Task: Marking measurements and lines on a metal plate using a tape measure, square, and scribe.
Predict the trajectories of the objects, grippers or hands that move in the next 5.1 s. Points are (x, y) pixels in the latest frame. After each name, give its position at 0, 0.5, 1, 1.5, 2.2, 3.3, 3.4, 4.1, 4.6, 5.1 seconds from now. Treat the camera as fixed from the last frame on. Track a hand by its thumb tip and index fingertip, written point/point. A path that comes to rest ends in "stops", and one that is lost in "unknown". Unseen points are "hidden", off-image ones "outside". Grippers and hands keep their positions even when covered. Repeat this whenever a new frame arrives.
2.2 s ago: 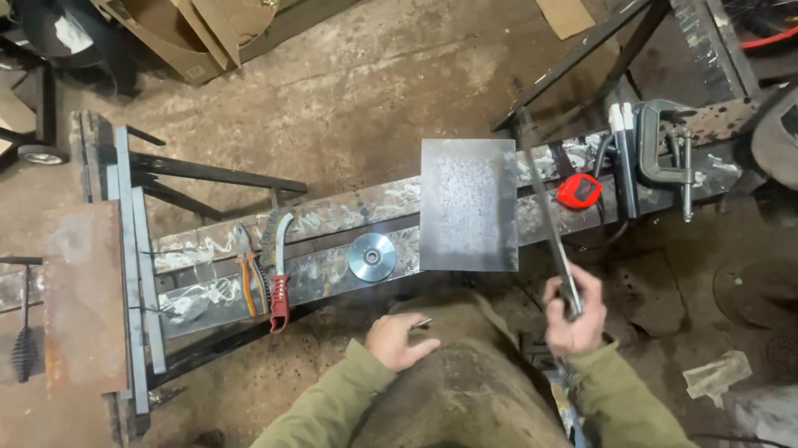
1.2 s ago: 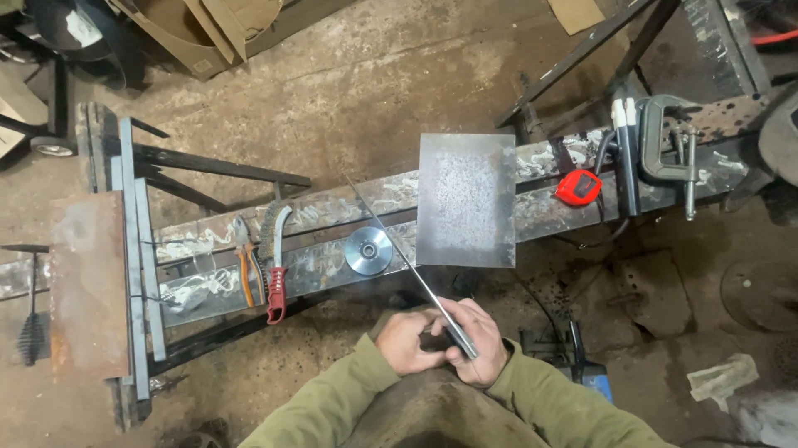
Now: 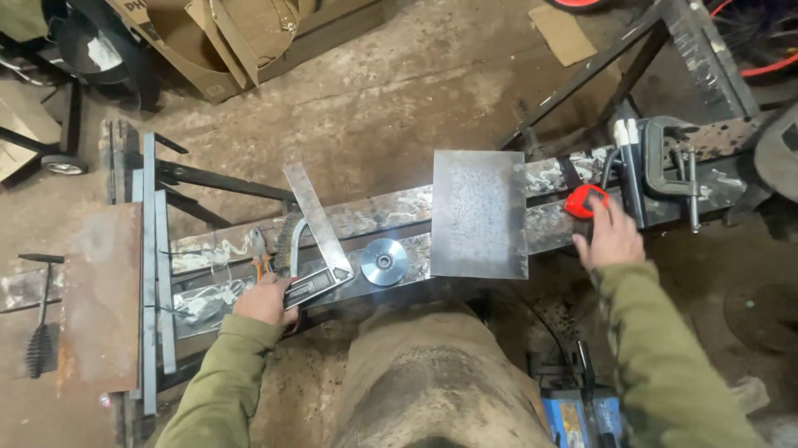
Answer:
red tape measure: (585, 200) (599, 204) (512, 347) (503, 361) (535, 298) (534, 291) (537, 293) (470, 352) (435, 290) (431, 292)
thin metal scribe: hidden (362, 323) (465, 330) (447, 332) (422, 274) (420, 287) (421, 288) (429, 295) (435, 299) (435, 301)
left hand: (295, 310)/(295, 282) (375, 327)/(367, 315) (492, 361)/(489, 343) (473, 351)/(464, 346) (432, 282)/(417, 281) (435, 288)/(416, 269) (445, 295)/(423, 278) (469, 364)/(477, 317) (428, 308)/(437, 283) (426, 306)/(437, 282)
right hand: (574, 240)/(591, 202) (595, 226)/(615, 185) (499, 375)/(505, 334) (489, 379)/(499, 342) (541, 311)/(524, 281) (537, 304)/(526, 279) (531, 304)/(526, 277) (487, 325)/(477, 329) (498, 333)/(495, 337) (505, 318)/(499, 321)

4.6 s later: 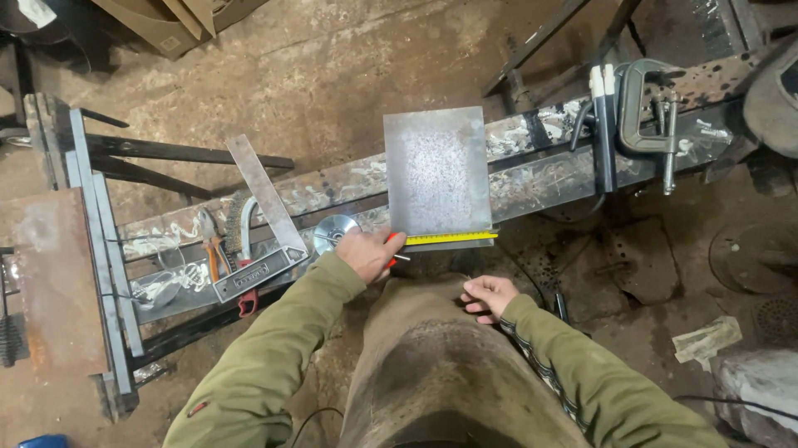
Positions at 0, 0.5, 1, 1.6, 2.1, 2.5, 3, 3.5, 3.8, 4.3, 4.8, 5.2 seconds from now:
metal try square: (274, 209) (274, 209) (274, 209) (274, 209) (274, 209) (274, 209) (255, 204) (421, 221) (424, 217) (429, 212) stops
red tape measure: (391, 248) (390, 249) (391, 250) (390, 249) (453, 293) (519, 245) (551, 194) stops
thin metal scribe: (397, 256) (398, 258) (397, 259) (397, 259) hidden hidden hidden (392, 282) (398, 270) (400, 258) stops
left hand: (390, 266)/(398, 240) (389, 264)/(398, 239) (388, 254)/(399, 238) (388, 257)/(397, 240) (464, 312)/(454, 263) (325, 272)/(315, 258) (298, 274)/(282, 256) (421, 289)/(416, 274) (422, 269)/(428, 253) (422, 288)/(440, 239) stops
right hand: (468, 285)/(466, 289) (475, 270)/(470, 273) (478, 262)/(470, 267) (479, 264)/(471, 269) (470, 264)/(448, 260) (500, 233)/(513, 215) (499, 238)/(516, 247) (501, 234)/(489, 244) (491, 234)/(486, 242) stops

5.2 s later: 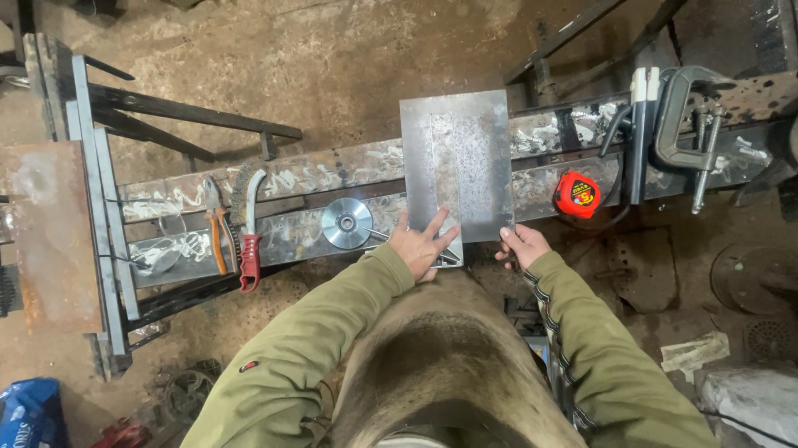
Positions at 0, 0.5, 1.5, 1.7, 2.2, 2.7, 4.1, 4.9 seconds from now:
thin metal scribe: (411, 245) (412, 246) (412, 247) (412, 245) (412, 243) (412, 243) (408, 229) (413, 232)
left hand: (428, 275)/(455, 228) (428, 277)/(456, 228) (432, 276)/(457, 227) (432, 275)/(457, 226) (434, 270)/(458, 223) (432, 269)/(457, 222) (434, 279)/(456, 209) (432, 271)/(455, 206)
right hand: (503, 230)/(500, 239) (504, 230)/(501, 241) (503, 231)/(500, 241) (505, 228)/(503, 240) (504, 224)/(503, 238) (504, 223)/(504, 238) (455, 260)/(447, 264) (463, 240)/(453, 260)

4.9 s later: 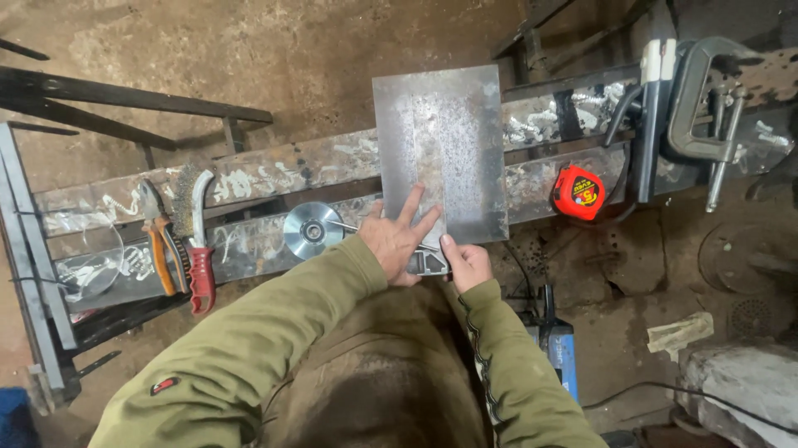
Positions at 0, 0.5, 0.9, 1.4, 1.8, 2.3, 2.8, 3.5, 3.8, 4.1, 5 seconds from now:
left hand: (412, 280)/(436, 207) (415, 281)/(436, 206) (417, 282)/(437, 206) (431, 293)/(446, 216) stops
right hand: (447, 239)/(437, 261) (444, 241)/(436, 265) (452, 240)/(438, 262) (464, 251)/(451, 268) (461, 251)/(447, 264) (463, 248)/(443, 262) (462, 249)/(447, 266) (458, 245)/(449, 270) (457, 245)/(450, 271) (462, 254)/(447, 265) (451, 254)/(445, 247)

